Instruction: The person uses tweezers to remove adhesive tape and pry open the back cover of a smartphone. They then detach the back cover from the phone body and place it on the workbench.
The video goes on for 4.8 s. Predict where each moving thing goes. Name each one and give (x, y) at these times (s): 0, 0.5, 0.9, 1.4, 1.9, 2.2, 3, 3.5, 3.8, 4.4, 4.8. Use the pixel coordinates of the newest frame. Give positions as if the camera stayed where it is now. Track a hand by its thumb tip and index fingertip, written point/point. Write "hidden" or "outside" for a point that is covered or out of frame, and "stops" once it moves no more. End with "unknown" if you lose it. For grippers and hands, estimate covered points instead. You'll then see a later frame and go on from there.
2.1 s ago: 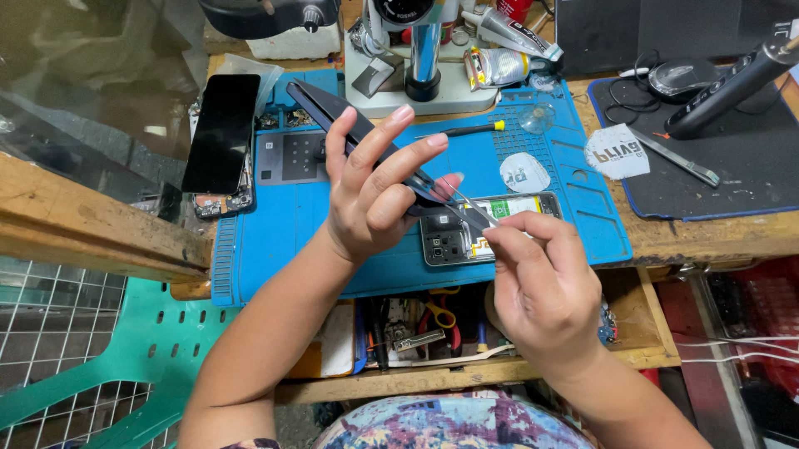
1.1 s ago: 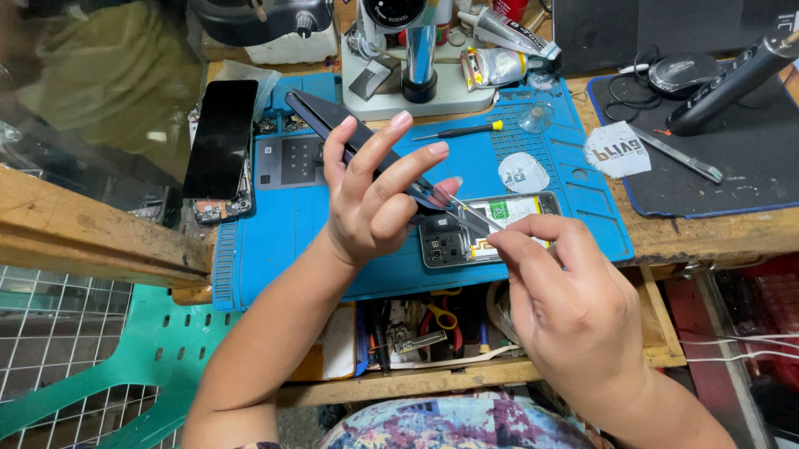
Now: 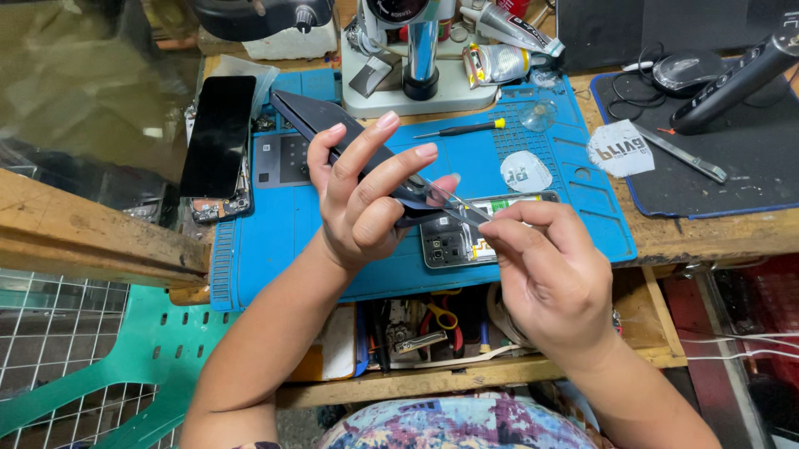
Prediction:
dark blue smartphone with loose back cover: (356, 152) (357, 155) (360, 158) (358, 155) (358, 157) (361, 160) (367, 165) (371, 157) (377, 163) (380, 161) (380, 157)
curved metal tweezers: (474, 217) (476, 217) (476, 218) (484, 224) (479, 219) (476, 222) (470, 224) (541, 228) (513, 202) (484, 253) (484, 251)
left hand: (451, 179)/(394, 204) (455, 184)/(396, 203) (457, 188)/(392, 200) (454, 180)/(394, 209) (452, 186)/(396, 210) (456, 191)/(393, 208) (463, 195)/(397, 214) (460, 187)/(404, 200) (462, 193)/(390, 192) (458, 200)/(387, 198) (461, 202)/(395, 211)
right hand: (498, 239)/(489, 224) (499, 232)/(490, 220) (488, 232)/(489, 222) (520, 259)/(502, 235) (503, 238)/(494, 226) (494, 234)/(491, 225) (480, 237)/(478, 227) (521, 244)/(551, 217) (523, 227)/(522, 192) (489, 279)/(495, 270) (497, 274)/(495, 269)

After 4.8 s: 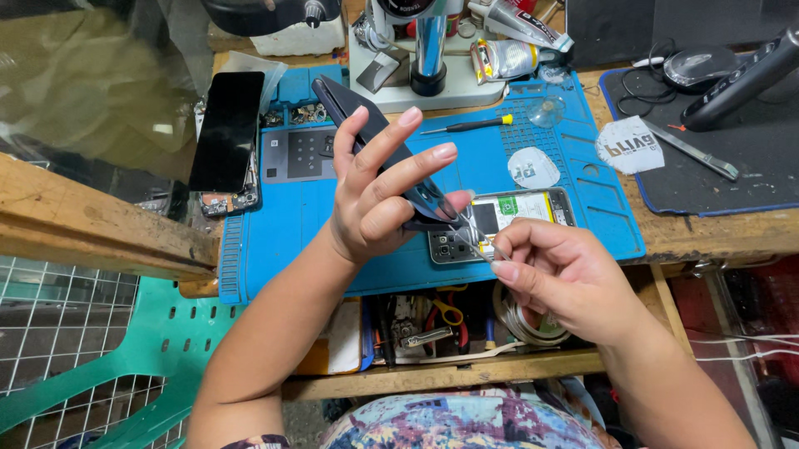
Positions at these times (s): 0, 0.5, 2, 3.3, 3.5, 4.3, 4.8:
curved metal tweezers: (489, 247) (488, 236) (502, 236) (501, 229) stops
left hand: (467, 197)/(401, 206) (471, 190)/(408, 203) (465, 180)/(409, 201) (466, 181)/(415, 204) (465, 179)/(415, 199) (470, 178)/(414, 193) (468, 178)/(416, 189)
right hand: (502, 270)/(501, 265) (501, 261)/(501, 256) (488, 248)/(497, 238) (488, 242)/(496, 234) (486, 240)/(498, 228) (488, 240)/(497, 226) (485, 236)/(501, 222)

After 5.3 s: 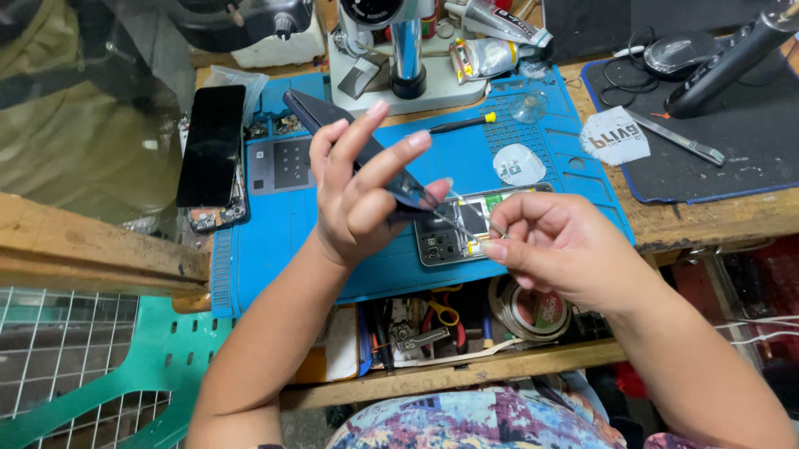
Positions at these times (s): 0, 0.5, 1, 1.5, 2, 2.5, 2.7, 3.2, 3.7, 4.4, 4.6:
dark blue smartphone with loose back cover: (365, 152) (374, 170) (385, 161) (387, 200) (396, 205) (401, 211) (401, 212) (402, 198) (432, 206) (452, 169) (462, 152)
curved metal tweezers: (482, 228) (484, 218) (502, 203) (442, 166) (441, 171) (429, 175) (423, 179) (469, 183) (531, 231) (496, 208) (510, 171)
left hand: (447, 182)/(393, 184) (445, 203)/(365, 179) (448, 225)/(394, 214) (434, 257)/(388, 171) (438, 267)/(390, 183) (441, 273)/(402, 189) (439, 275)/(403, 194) (443, 265)/(393, 186) (443, 285)/(440, 247) (438, 243)/(451, 281) (431, 237)/(454, 266)
right hand: (492, 251)/(493, 240) (502, 239)/(495, 228) (470, 219)/(462, 202) (421, 230)/(387, 156) (419, 238)/(403, 165) (418, 242)/(403, 180) (420, 240)/(404, 183) (447, 235)/(435, 156) (535, 240)/(526, 218) (462, 200)/(446, 187) (466, 187)/(450, 154)

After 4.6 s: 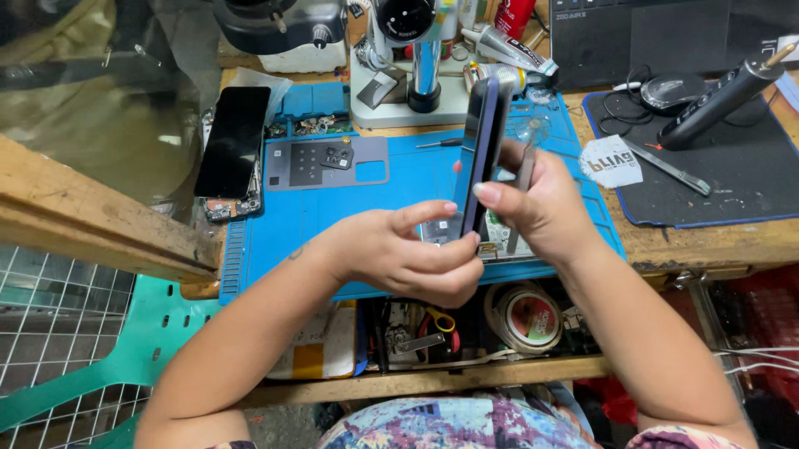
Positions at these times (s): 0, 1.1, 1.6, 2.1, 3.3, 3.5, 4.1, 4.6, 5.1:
dark blue smartphone with loose back cover: (479, 160) (452, 109) (437, 118) (429, 117) (395, 121) (357, 120) (391, 135) (396, 132) (413, 146)
curved metal tweezers: (523, 181) (494, 108) (483, 116) (475, 118) (514, 105) (494, 158) (470, 151) (450, 151) (466, 159)
left hand: (443, 238)/(464, 267) (447, 191)/(413, 159) (453, 205)/(434, 101) (438, 195)/(416, 92) (436, 176)/(382, 85) (426, 166)/(358, 81) (443, 186)/(390, 92) (440, 183)/(397, 105) (450, 193)/(413, 109)
right hand: (482, 192)/(465, 162) (445, 156)/(449, 87) (443, 178)/(433, 98) (440, 175)/(419, 112) (494, 141)/(501, 66) (506, 182)/(498, 142) (441, 179)/(439, 121) (424, 162)/(427, 148) (440, 172)/(446, 180)

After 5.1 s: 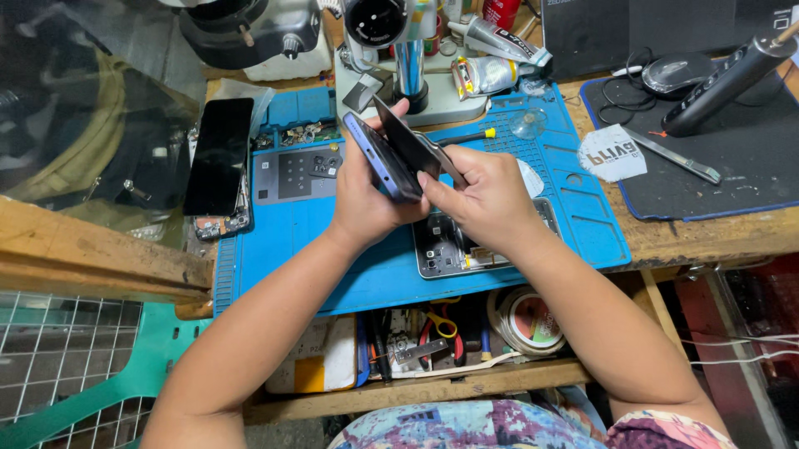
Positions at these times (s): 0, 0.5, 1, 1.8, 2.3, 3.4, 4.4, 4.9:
dark blue smartphone with loose back cover: (392, 153) (381, 156) (350, 162) (381, 195) (372, 193) (375, 195) (365, 176) (352, 177)
curved metal tweezers: (446, 163) (441, 153) (481, 219) (440, 214) hidden hidden (422, 208) (420, 200)
left hand: (435, 197)/(389, 116) (432, 194)/(377, 120) (415, 176)/(345, 121) (417, 175)/(342, 149) (411, 172)/(333, 150) (413, 174)/(336, 152) (411, 169)/(329, 131) (367, 153)/(324, 132)
right hand: (420, 179)/(428, 186) (418, 186)/(424, 170) (504, 238)/(496, 209) (446, 231)/(435, 207) (436, 228)/(409, 205) (437, 226)/(419, 206) (448, 240)/(443, 232) (424, 217)/(417, 202)

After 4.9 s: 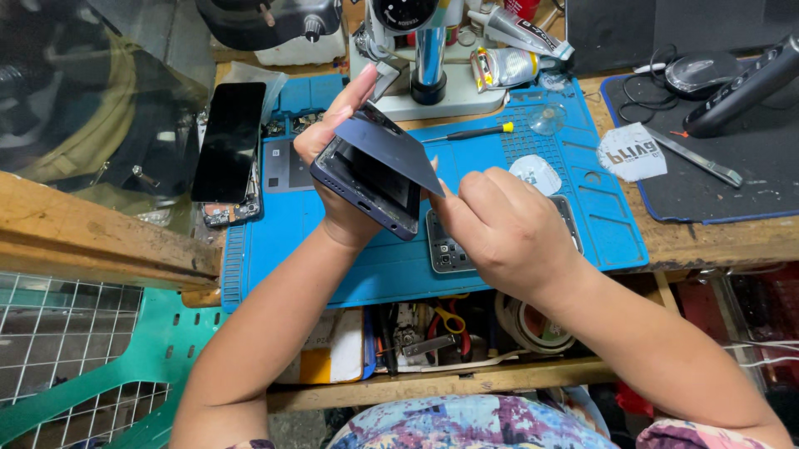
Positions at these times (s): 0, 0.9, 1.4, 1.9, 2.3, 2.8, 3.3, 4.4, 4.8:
dark blue smartphone with loose back cover: (375, 168) (364, 161) (409, 183) (455, 271) (463, 272) (456, 254) (456, 279) (524, 333) (442, 271)
curved metal tweezers: (444, 195) (441, 180) (629, 137) (492, 235) (500, 255) (460, 207) (439, 245) (578, 359) (774, 237)
left hand: (390, 145)/(349, 121) (392, 125)/(358, 93) (392, 125)/(374, 21) (409, 181)/(394, 161) (407, 189)/(387, 162) (362, 172)/(391, 80) (409, 199)/(384, 181) (497, 274)/(429, 295) (517, 197)/(344, 193)
right hand: (446, 212)/(440, 196) (482, 229)/(461, 199) (608, 223)/(609, 154) (436, 258)/(442, 157) (452, 304)/(450, 163) (501, 266)/(480, 150) (481, 299)/(473, 157) (547, 402)/(511, 238) (640, 294)/(692, 172)

